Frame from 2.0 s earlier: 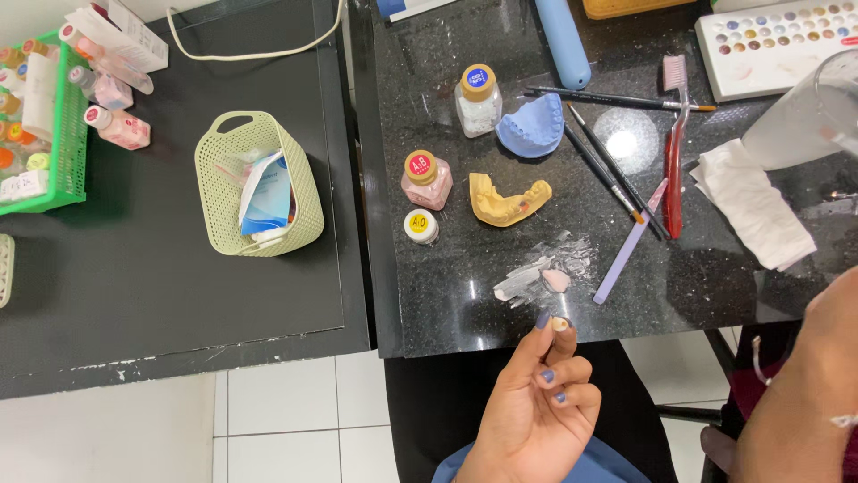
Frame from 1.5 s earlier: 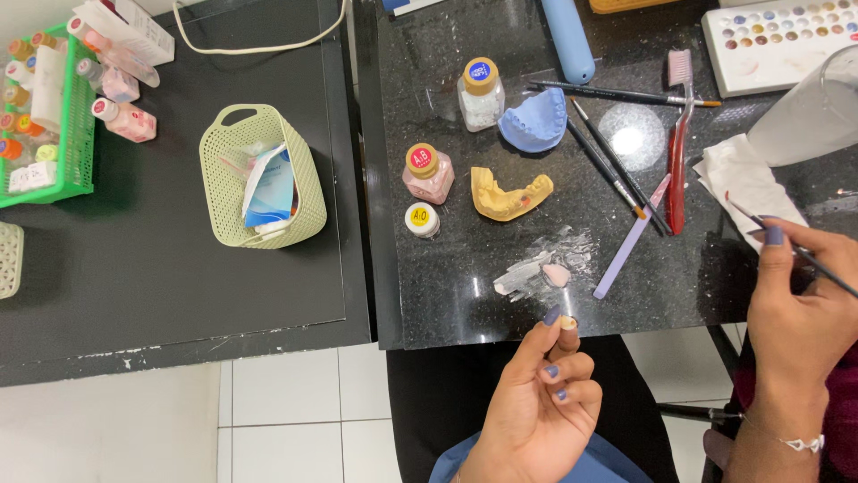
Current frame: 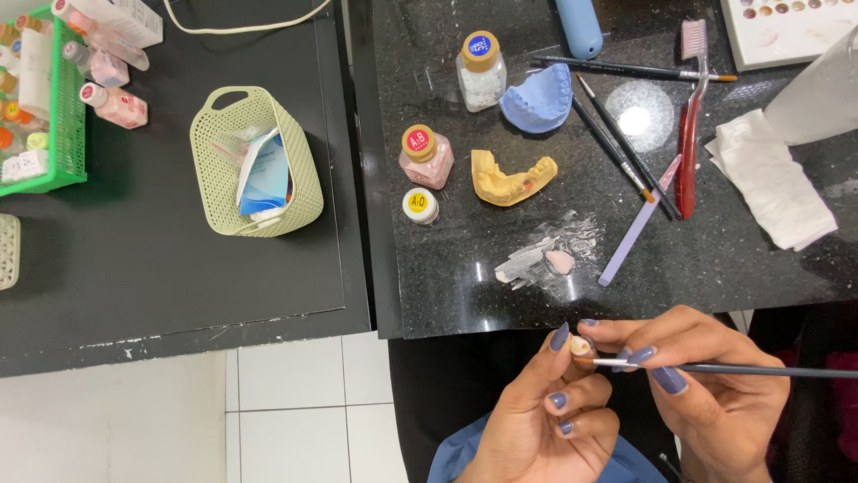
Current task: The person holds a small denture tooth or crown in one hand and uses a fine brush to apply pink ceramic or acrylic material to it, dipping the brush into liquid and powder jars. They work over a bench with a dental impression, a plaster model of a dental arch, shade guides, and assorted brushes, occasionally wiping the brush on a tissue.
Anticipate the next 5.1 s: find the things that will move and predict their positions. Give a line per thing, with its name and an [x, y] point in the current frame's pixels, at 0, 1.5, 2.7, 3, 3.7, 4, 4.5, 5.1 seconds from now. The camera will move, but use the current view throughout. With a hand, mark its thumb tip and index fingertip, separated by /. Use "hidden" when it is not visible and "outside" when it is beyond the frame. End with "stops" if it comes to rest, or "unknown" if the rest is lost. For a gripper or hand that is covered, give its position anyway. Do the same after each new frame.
small ivory dental crown: [579, 345] [568, 346] [578, 353] [575, 356] [575, 357] [566, 352] [551, 328] [556, 324]
fine black brush with silver ferrule: [731, 369] [698, 424] [693, 436] [690, 440] [691, 439] [755, 413] [833, 229] outside
left hand: [558, 342]/[562, 339] [548, 344]/[562, 344] [558, 348]/[573, 348] [558, 353]/[568, 349] [559, 354]/[569, 348] [549, 351]/[554, 349] [538, 329]/[546, 331] [542, 321]/[551, 329]
right hand: [663, 364]/[646, 362] [658, 402]/[672, 389] [653, 412]/[666, 397] [650, 414]/[665, 400] [653, 414]/[667, 399] [717, 392]/[739, 379] outside outside

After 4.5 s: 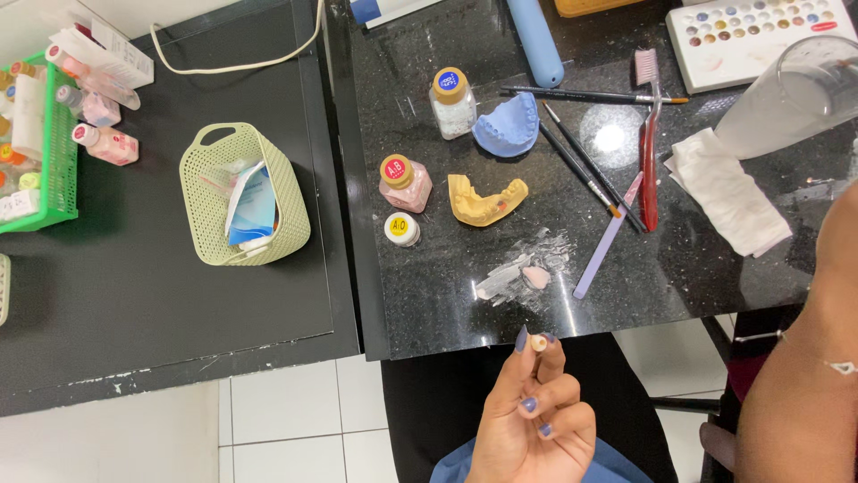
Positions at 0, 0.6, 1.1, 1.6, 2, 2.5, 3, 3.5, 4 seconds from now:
small ivory dental crown: [538, 342] [542, 339] [541, 338] [555, 341] [570, 345] [559, 343] [561, 340] [567, 347] [560, 356]
fine black brush with silver ferrule: [793, 236] [840, 94] [798, 193] [806, 203] [812, 210] [825, 187] [846, 297] [721, 423] [707, 433]
left hand: [525, 344]/[533, 346] [529, 336]/[537, 344] [526, 333]/[536, 342] [542, 338]/[551, 343] [556, 341]/[565, 344] [550, 341]/[554, 350] [549, 340]/[552, 341] [552, 348]/[563, 346] [546, 359]/[555, 359]
right hand: [829, 115]/[841, 117] [833, 81]/[834, 89] [804, 196]/[792, 202] [786, 193]/[774, 188] [784, 203]/[767, 186] [841, 209]/[821, 185] [804, 274]/[800, 268] [663, 399]/[659, 389] [676, 417]/[670, 405]

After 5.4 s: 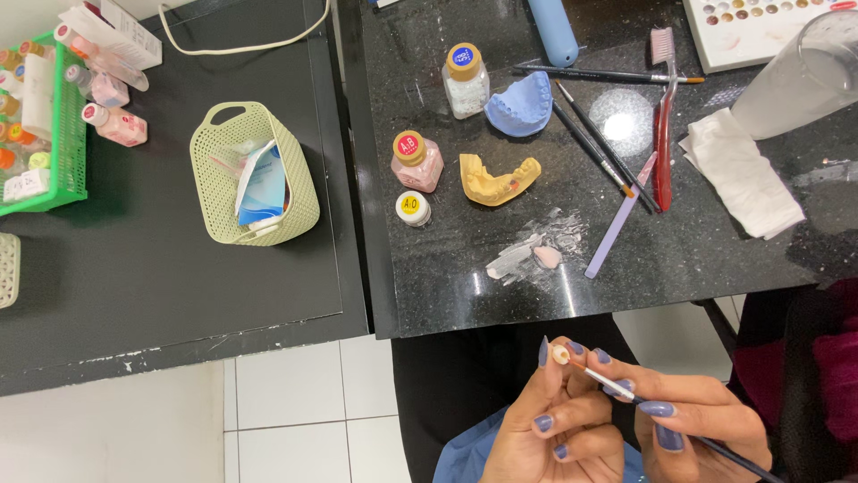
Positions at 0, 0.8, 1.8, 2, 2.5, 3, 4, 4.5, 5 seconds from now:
small ivory dental crown: [560, 354] [562, 357] [570, 366] [580, 376] [597, 398] [601, 404] [592, 396] stops
fine black brush with silver ferrule: [697, 437] [697, 440] [734, 403] [741, 382] [741, 383] [742, 383] [742, 397] stops
left hand: [548, 354]/[558, 355] [551, 357]/[560, 352] [557, 362]/[565, 359] [561, 368]/[570, 363] [572, 383]/[577, 402] [577, 383]/[577, 404] [573, 384]/[578, 395] [571, 378]/[576, 400] [569, 375]/[575, 392]
right hand: [670, 419]/[672, 410] [676, 420]/[676, 412] [708, 397]/[691, 398] [719, 386]/[685, 385] [728, 388]/[692, 389] [732, 389]/[692, 388] stops

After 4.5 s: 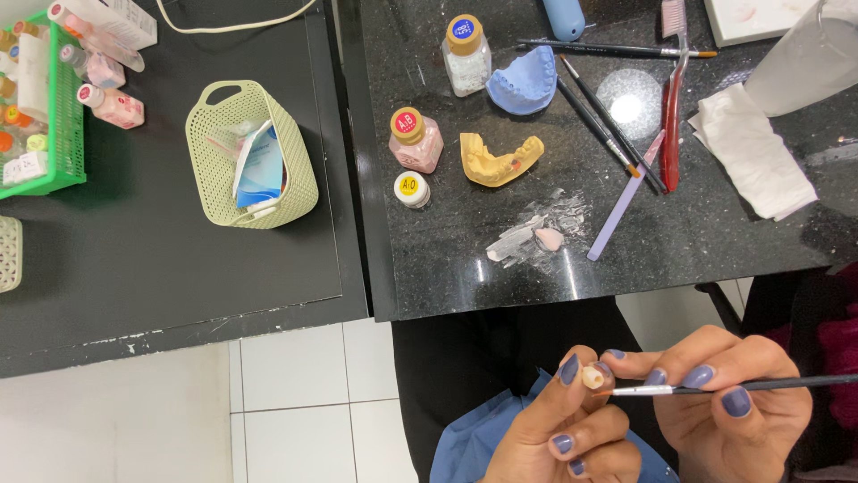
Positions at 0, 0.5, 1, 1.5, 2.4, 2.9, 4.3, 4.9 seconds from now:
small ivory dental crown: [593, 377] [591, 377] [589, 368] [586, 367] [586, 368] [581, 369] [610, 389] [608, 392]
fine black brush with silver ferrule: [744, 386] [744, 381] [740, 403] [737, 404] [741, 401] [764, 414] stops
left hand: [571, 362]/[575, 384] [569, 359]/[575, 376] [573, 362]/[577, 357] [570, 359]/[576, 358] [569, 362]/[572, 356] [564, 357]/[568, 354] [585, 373]/[592, 383] [582, 373]/[589, 395]
right hand: [735, 381]/[697, 377] [737, 377]/[696, 372] [735, 400]/[700, 397] [732, 398]/[692, 395] [739, 397]/[700, 395] [782, 410]/[742, 407] [806, 416]/[756, 404] [806, 419]/[750, 408]

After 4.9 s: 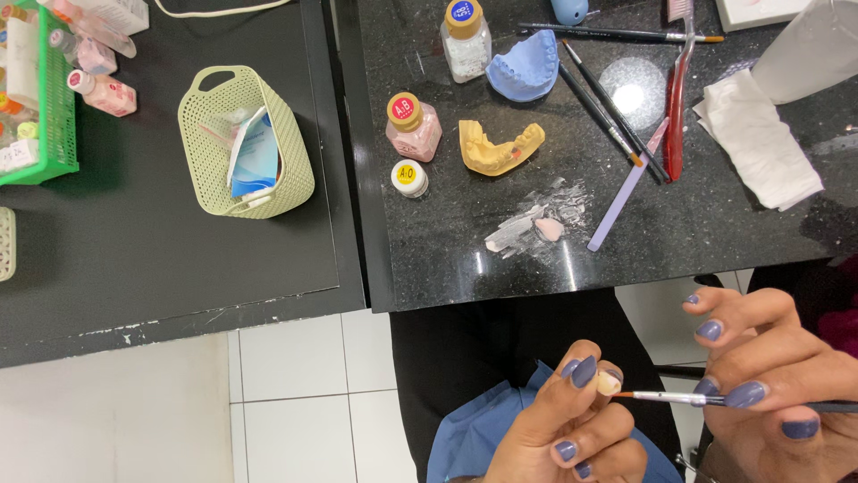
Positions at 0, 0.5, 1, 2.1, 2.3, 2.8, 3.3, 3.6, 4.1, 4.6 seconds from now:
small ivory dental crown: [607, 384] [608, 385] [606, 382] [612, 381] [611, 377] [608, 375] [606, 373] [604, 369] [606, 290] [585, 298]
fine black brush with silver ferrule: [764, 404] [763, 399] [769, 406] [762, 417] [744, 434] [743, 435] [742, 429] [749, 434] [790, 284] [733, 286]
left hand: [581, 365]/[588, 387] [580, 367]/[591, 385] [579, 361]/[587, 380] [583, 362]/[589, 387] [584, 365]/[590, 377] [583, 364]/[589, 358] [582, 363]/[589, 353] [582, 358]/[584, 351] [588, 280]/[559, 270] [571, 287]/[556, 263]
right hand: [807, 412]/[750, 400] [803, 402]/[748, 395] [825, 406]/[772, 397] [806, 430]/[753, 412] [801, 461]/[754, 424] [800, 470]/[751, 426] [802, 457]/[754, 420] [814, 452]/[767, 427] [803, 324]/[764, 323] [698, 273]/[673, 267]

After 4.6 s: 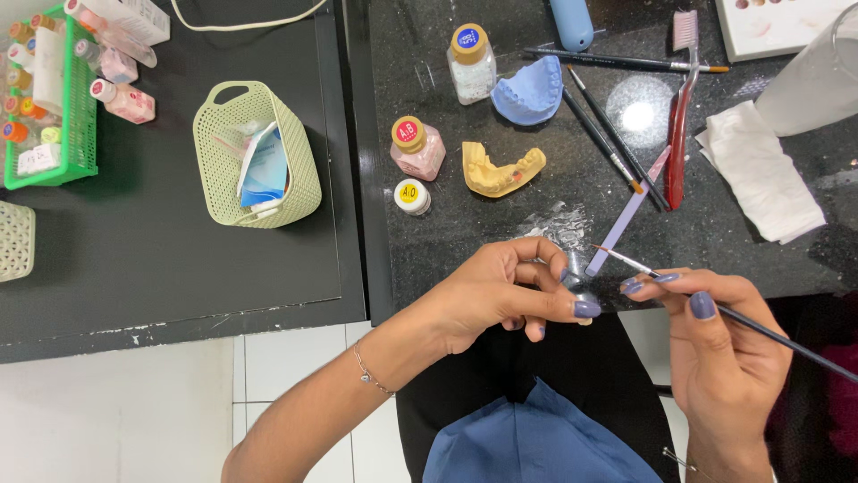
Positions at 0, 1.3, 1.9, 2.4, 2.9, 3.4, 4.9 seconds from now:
small ivory dental crown: [585, 319] hidden [496, 167] [508, 212] [501, 261] [455, 283] [521, 250]
fine black brush with silver ferrule: [733, 314] [715, 291] [684, 165] [551, 143] [550, 158] [542, 157] hidden
left hand: [570, 307]/[556, 283] [549, 297]/[518, 275] [483, 160]/[438, 156] [495, 205]/[464, 167] [481, 251]/[460, 201] [437, 265]/[434, 224] [511, 240]/[467, 206]
right hand: [698, 299]/[674, 292] [680, 235]/[632, 240] [617, 111]/[585, 99] [505, 113]/[489, 97] [502, 129]/[482, 114] [499, 136]/[475, 116] outside

